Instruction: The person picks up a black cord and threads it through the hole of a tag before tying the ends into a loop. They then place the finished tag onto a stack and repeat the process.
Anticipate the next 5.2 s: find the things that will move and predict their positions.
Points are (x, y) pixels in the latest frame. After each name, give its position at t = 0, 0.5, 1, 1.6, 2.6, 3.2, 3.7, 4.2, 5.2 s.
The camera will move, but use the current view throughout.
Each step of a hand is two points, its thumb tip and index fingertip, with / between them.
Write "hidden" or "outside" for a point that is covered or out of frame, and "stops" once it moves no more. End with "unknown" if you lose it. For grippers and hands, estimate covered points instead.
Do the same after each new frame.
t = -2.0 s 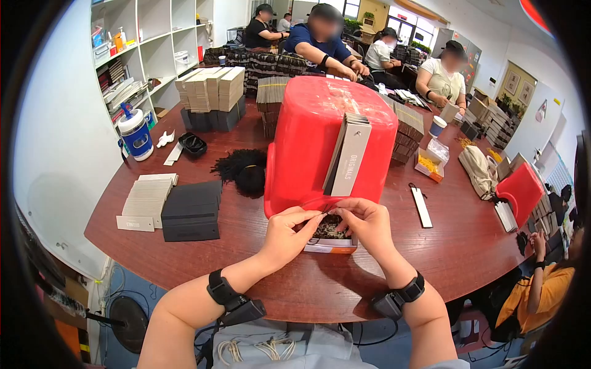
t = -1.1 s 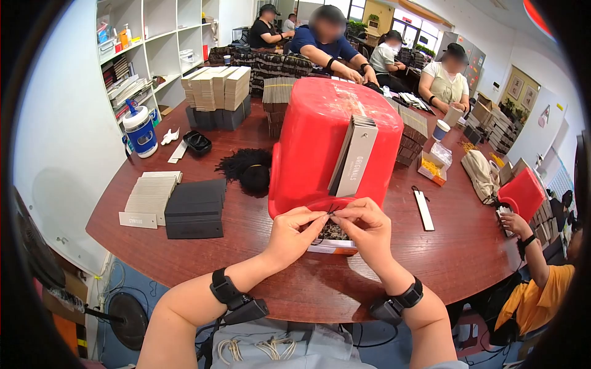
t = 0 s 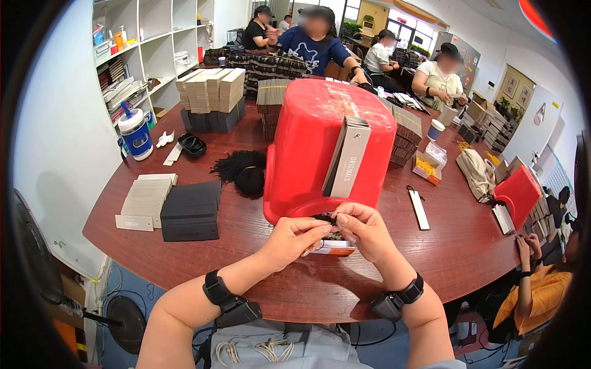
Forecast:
black cord: (331, 226) (331, 225) (331, 226) (330, 223) (320, 223) (319, 236) (323, 239) (327, 235) (322, 222)
left hand: (326, 228)/(335, 227) (324, 227)/(335, 227) (323, 229)/(334, 228) (322, 228)/(332, 228) (317, 231)/(320, 209) (328, 237)/(330, 231) (324, 233)/(328, 226) (324, 229)/(329, 228) (318, 221)/(318, 217)
right hand: (341, 216)/(333, 213) (339, 221)/(328, 213) (339, 223)/(330, 216) (342, 218)/(331, 212) (333, 218)/(333, 214) (331, 221)/(326, 221) (332, 222)/(324, 224) (335, 222)/(326, 222) (328, 227)/(332, 218)

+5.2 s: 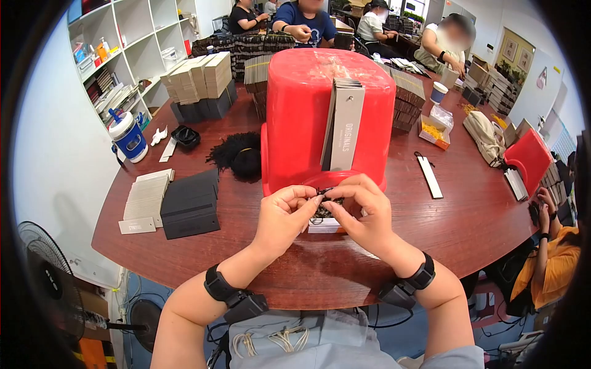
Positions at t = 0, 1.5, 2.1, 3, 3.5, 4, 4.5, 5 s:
black cord: (322, 200) (327, 200) (327, 200) (334, 204) (352, 183) (346, 175) (367, 163) (379, 148)
left hand: (318, 199)/(318, 196) (319, 200)/(322, 197) (318, 201)/(321, 196) (323, 207)/(327, 205) (318, 198)/(323, 194) (320, 168)/(315, 164) (343, 163)/(331, 159) (345, 162)/(334, 161)
right hand: (329, 205)/(333, 195) (342, 186)/(332, 193) (337, 191)/(327, 198) (341, 192)/(345, 192) (381, 176)/(384, 176) (361, 176)/(358, 185) (381, 165)/(377, 174) (393, 152)/(389, 158)

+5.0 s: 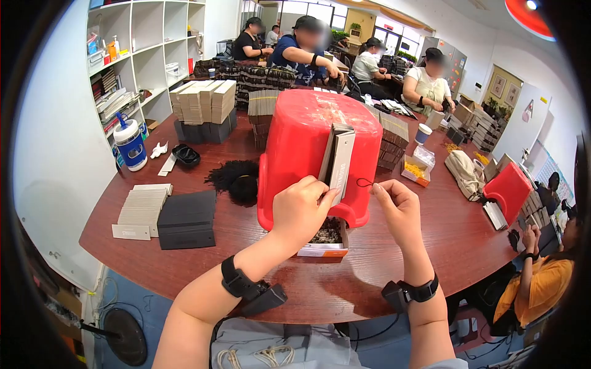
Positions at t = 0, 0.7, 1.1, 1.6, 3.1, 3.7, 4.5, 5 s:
black cord: (365, 183) (354, 143) (350, 161) (354, 166) (388, 202) (398, 217) (401, 219) (358, 191)
grey tag with black backing card: (343, 169) (340, 168) (339, 170) (340, 187) (329, 248) (334, 252) (331, 254) (353, 229)
left hand: (336, 193)/(327, 192) (337, 168)/(338, 182) (334, 171)/(335, 168) (327, 191)/(330, 183) (330, 245)/(333, 239) (335, 254)/(335, 246) (328, 259)/(332, 252) (354, 223)/(352, 223)
right hand: (376, 186)/(373, 192) (365, 155)/(365, 154) (354, 182)/(358, 181) (372, 144)/(352, 158) (419, 174)/(419, 163) (440, 177)/(426, 175) (451, 187)/(439, 182) (399, 212)/(385, 205)

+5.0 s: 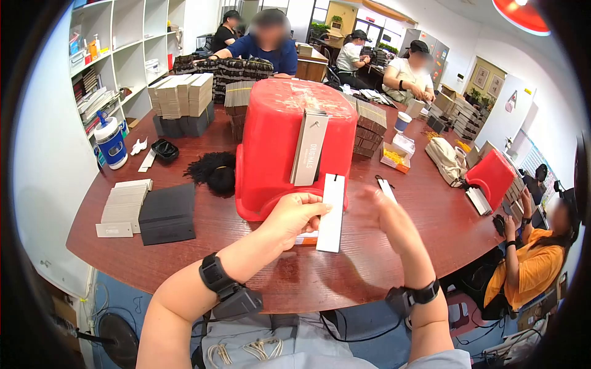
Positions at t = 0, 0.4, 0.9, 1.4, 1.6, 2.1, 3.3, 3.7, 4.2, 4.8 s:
black cord: (335, 177) (348, 176) (363, 176) (378, 175) stops
grey tag with black backing card: (331, 213) (400, 186) (388, 197) stops
black cord: hidden hidden hidden hidden hidden hidden hidden hidden (201, 208) (215, 248)
left hand: (331, 207)/(329, 208) (328, 213)/(326, 209) (297, 224)/(300, 220) (178, 222)/(177, 212) (185, 221)/(184, 215) (214, 188)/(220, 172) (197, 173)/(198, 167) (204, 164)/(207, 173) (207, 160)/(216, 186) (225, 235)/(253, 258)
right hand: (377, 195)/(362, 189) (402, 195)/(397, 198) (393, 204)/(400, 203) (361, 205)/(364, 201) (331, 214)/(330, 207) (303, 220)/(303, 215) (214, 183)/(213, 180) (205, 186)/(205, 182) (206, 221)/(209, 218) (240, 246)/(239, 240)

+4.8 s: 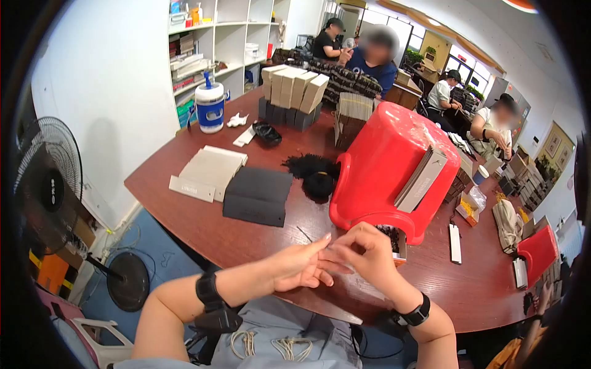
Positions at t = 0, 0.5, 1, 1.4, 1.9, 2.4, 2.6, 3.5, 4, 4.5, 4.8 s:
black cord: (314, 242) (363, 224) (353, 225) (354, 225) (379, 217) (373, 219) (372, 219) (373, 228) (373, 229) (377, 228) (379, 225)
left hand: (327, 233)/(341, 261) (362, 200)/(368, 201) (352, 194)/(361, 196) (354, 192)/(364, 196) (385, 210)/(392, 214) (375, 213)/(379, 215) (375, 214)/(379, 215) (377, 229)/(381, 224) (378, 231)/(381, 225) (379, 232)/(381, 226) (381, 228)/(385, 228)
right hand: (339, 247)/(340, 242) (369, 258)/(372, 252) (360, 270)/(361, 265) (358, 272)/(359, 266) (386, 261)/(388, 258) (385, 259)/(386, 256) (408, 239)/(411, 239) (395, 230)/(395, 223) (394, 231)/(399, 227) (389, 236)/(395, 231) (392, 235)/(396, 224)

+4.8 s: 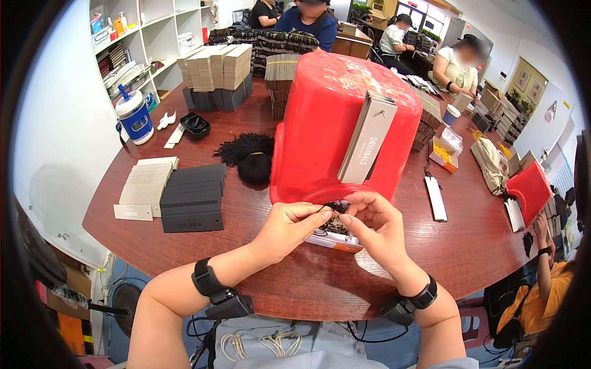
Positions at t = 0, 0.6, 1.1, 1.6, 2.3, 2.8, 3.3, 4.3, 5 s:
black cord: (324, 209) (333, 232) (332, 214) (331, 218) (338, 228) (337, 228) (335, 226) (333, 229) (330, 235)
left hand: (327, 213)/(334, 211) (336, 239)/(344, 245) (332, 223)/(330, 211) (329, 233)/(327, 211) (334, 229)/(337, 226) (333, 227)/(338, 223) (332, 225)/(334, 223) (328, 222)/(331, 219) (327, 221)/(332, 219)
right hand: (343, 220)/(347, 203) (347, 238)/(338, 233) (358, 210)/(366, 197) (350, 218)/(367, 212) (343, 217)/(360, 213) (343, 217)/(354, 211) (348, 222)/(355, 196) (340, 224)/(340, 216) (349, 216)/(345, 203)

